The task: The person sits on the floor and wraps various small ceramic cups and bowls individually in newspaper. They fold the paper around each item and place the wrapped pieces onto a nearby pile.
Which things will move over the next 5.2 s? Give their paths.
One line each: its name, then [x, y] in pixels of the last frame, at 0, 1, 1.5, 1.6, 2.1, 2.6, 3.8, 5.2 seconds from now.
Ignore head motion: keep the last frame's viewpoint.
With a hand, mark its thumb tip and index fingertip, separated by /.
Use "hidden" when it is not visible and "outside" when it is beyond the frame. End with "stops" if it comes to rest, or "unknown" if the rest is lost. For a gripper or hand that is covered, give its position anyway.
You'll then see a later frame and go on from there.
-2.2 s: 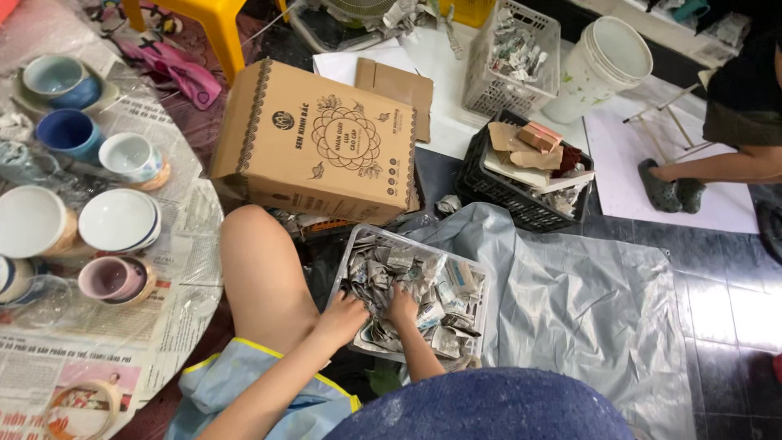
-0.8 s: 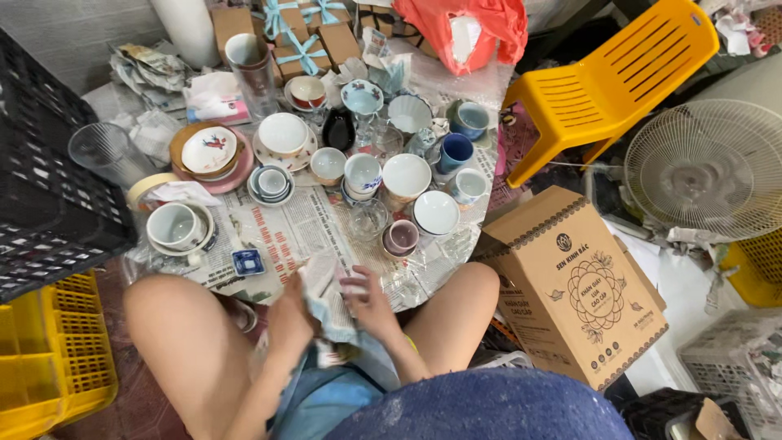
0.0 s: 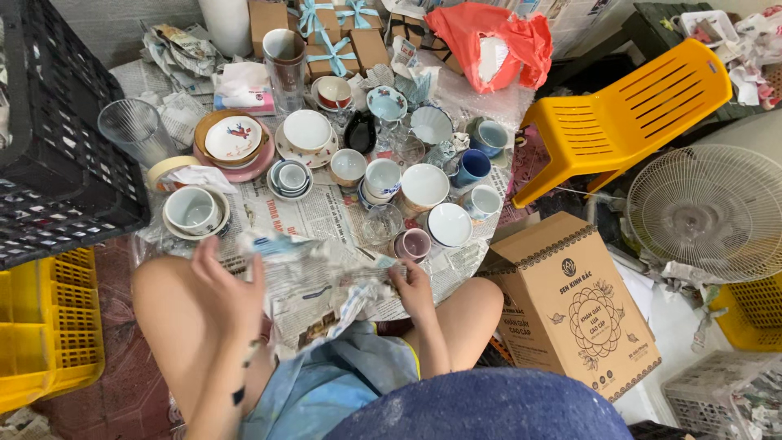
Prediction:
newspaper wrapping sheet: [315, 288] [261, 273] [292, 269] [296, 268] [296, 262] [298, 258] [323, 272] [310, 248]
thin, nearly empty masking tape roll: hidden hidden [364, 293] [362, 296] [372, 296] [397, 288] stops
left hand: [253, 262]/[214, 249] [305, 293]/[291, 260] [331, 304]/[320, 297] [334, 294]/[336, 269] [326, 297]/[319, 262] [331, 300]/[321, 264] [266, 264]/[241, 242] [285, 248]/[280, 226]
right hand: [392, 271]/[390, 264] [323, 299]/[317, 274] [381, 283]/[384, 275] [372, 291]/[374, 279] [390, 284]/[393, 275] [410, 280]/[416, 272] [386, 279]/[390, 270] [327, 272]/[327, 251]

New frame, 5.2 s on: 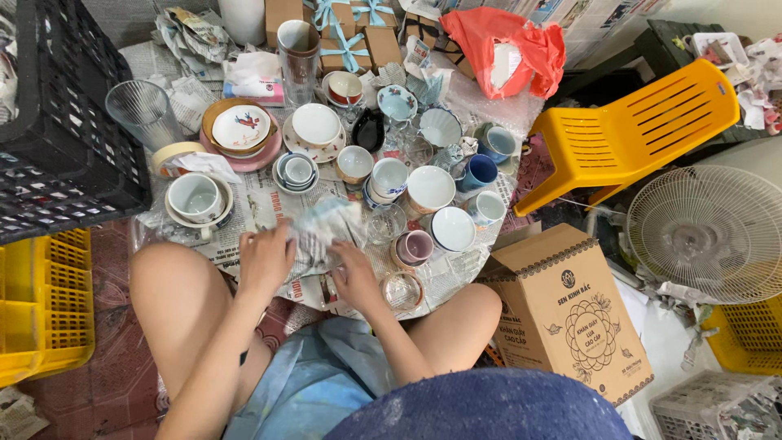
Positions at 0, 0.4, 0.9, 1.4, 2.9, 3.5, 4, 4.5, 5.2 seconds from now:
newspaper wrapping sheet: [318, 244] [307, 244] [308, 244] [312, 249] [344, 254] [337, 251] [338, 250] [336, 250] [343, 254]
left hand: [293, 243]/[289, 221] [320, 272]/[321, 253] [321, 267]/[321, 249] [304, 275]/[294, 263] [321, 282]/[331, 250] [329, 281]/[332, 278] [326, 287]/[330, 279] stops
right hand: [332, 270]/[334, 249] [334, 267]/[333, 248] [333, 265]/[336, 254] [337, 263]/[336, 248] [343, 272]/[358, 262] [347, 274]/[354, 264] [347, 270]/[355, 267] [349, 264]/[361, 256] [341, 288]/[346, 275]

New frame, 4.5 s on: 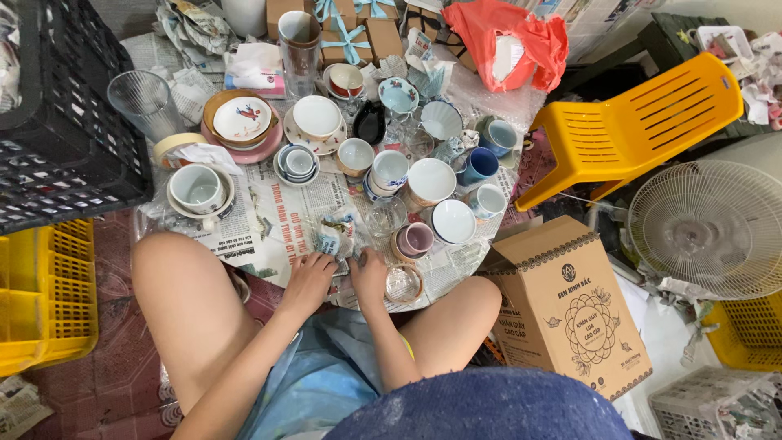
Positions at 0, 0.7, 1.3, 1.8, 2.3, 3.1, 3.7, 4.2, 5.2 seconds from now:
newspaper wrapping sheet: [338, 244] [345, 249] [344, 250] [341, 254] [338, 259] [331, 267] [329, 261] [338, 265] [319, 257]
left hand: [326, 280]/[334, 268] [325, 279]/[334, 268] [339, 281]/[331, 263] [327, 287]/[326, 276] [320, 289]/[320, 276] [324, 285]/[326, 276] [317, 280]/[323, 266] [314, 273]/[321, 260] [317, 281]/[318, 276]
right hand: [351, 259]/[363, 251] [343, 282]/[348, 269] [348, 277]/[350, 268] [337, 278]/[334, 265] [339, 279]/[328, 271] [331, 265]/[335, 252] [328, 256]/[334, 242] [338, 294]/[341, 286] [335, 278]/[337, 250]

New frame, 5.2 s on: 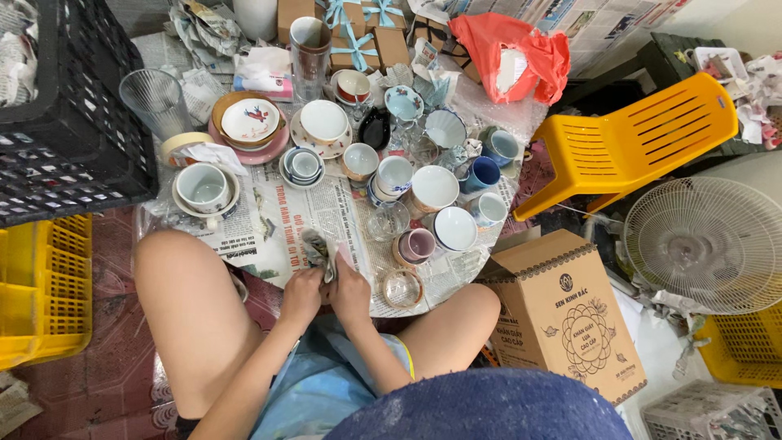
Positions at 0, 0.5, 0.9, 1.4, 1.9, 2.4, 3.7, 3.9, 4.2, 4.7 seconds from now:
newspaper wrapping sheet: [323, 258] [327, 262] [334, 264] [331, 259] [327, 262] [321, 271] [327, 273] [326, 272] [322, 268] [328, 277]
left hand: [319, 282]/[320, 277] [322, 286]/[313, 267] [322, 291]/[322, 263] [327, 265]/[312, 239] [327, 273]/[324, 244] [303, 283]/[311, 260] [325, 271]/[314, 257] [324, 271]/[311, 261] [318, 271]/[309, 255] [324, 280]/[321, 259]
right hand: [337, 279]/[340, 251] [334, 287]/[334, 268] [330, 290]/[332, 275] [329, 287]/[324, 271] [333, 267]/[323, 241] [331, 272]/[321, 255] [336, 281]/[340, 263] [330, 286]/[338, 261] [326, 275]/[337, 264] [346, 282]/[349, 269]

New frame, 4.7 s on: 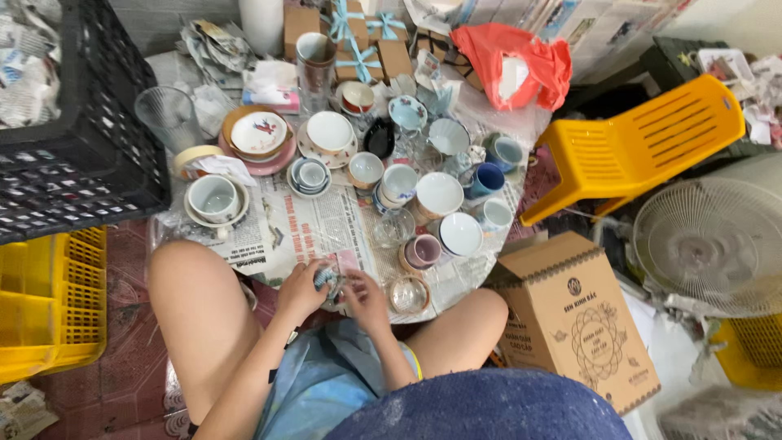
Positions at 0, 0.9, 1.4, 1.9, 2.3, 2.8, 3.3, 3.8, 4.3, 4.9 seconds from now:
thin, nearly empty masking tape roll: [407, 295] [360, 296] [346, 308] [357, 316] [360, 305] [384, 288] [374, 290] [366, 315] [340, 312] [293, 168]
left hand: [328, 285]/[324, 264] [336, 290]/[344, 272] [322, 271]/[316, 263] [348, 297]/[347, 291] [341, 296]/[344, 286] [336, 289]/[330, 278] [341, 282]/[331, 261] [340, 285]/[327, 251] [338, 283]/[339, 273] [223, 197]/[210, 185]
right hand: [349, 286]/[353, 273] [375, 286]/[360, 272] [354, 293]/[343, 285] [362, 300]/[356, 287] [401, 286]/[401, 270] [395, 281]/[393, 274] [387, 289]/[394, 275] [361, 289]/[363, 285] [352, 267]/[352, 268] [277, 176]/[273, 166]

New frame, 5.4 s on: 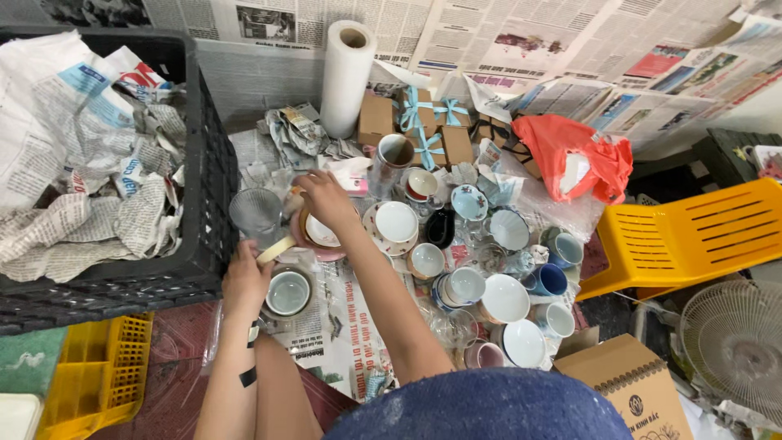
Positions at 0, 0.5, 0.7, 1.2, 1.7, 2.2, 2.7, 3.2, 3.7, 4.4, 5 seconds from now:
thin, nearly empty masking tape roll: [295, 199] [303, 177] stops
thicker cream masking tape roll: [275, 251] [283, 261] [317, 298] [403, 374] [408, 406] [416, 411] [408, 405] [384, 404] [379, 419] [327, 342] [345, 352]
left hand: [270, 262]/[255, 246] [270, 286]/[260, 268] [294, 322]/[292, 299] [378, 391]/[376, 358] [414, 425]/[410, 396] [421, 439]/[416, 402] [415, 439]/[404, 420] [391, 416]/[387, 391] [394, 426]/[391, 417] [347, 345]/[345, 334] [370, 388]/[367, 367]
right hand: [304, 197]/[297, 185] [317, 288]/[326, 252] [348, 317]/[344, 292] [428, 399]/[427, 376] [438, 417]/[434, 382] [444, 426]/[454, 403] [436, 406]/[440, 404] [418, 399]/[424, 394] [399, 424]/[399, 406] [418, 391]/[420, 379] [394, 383]/[395, 368]

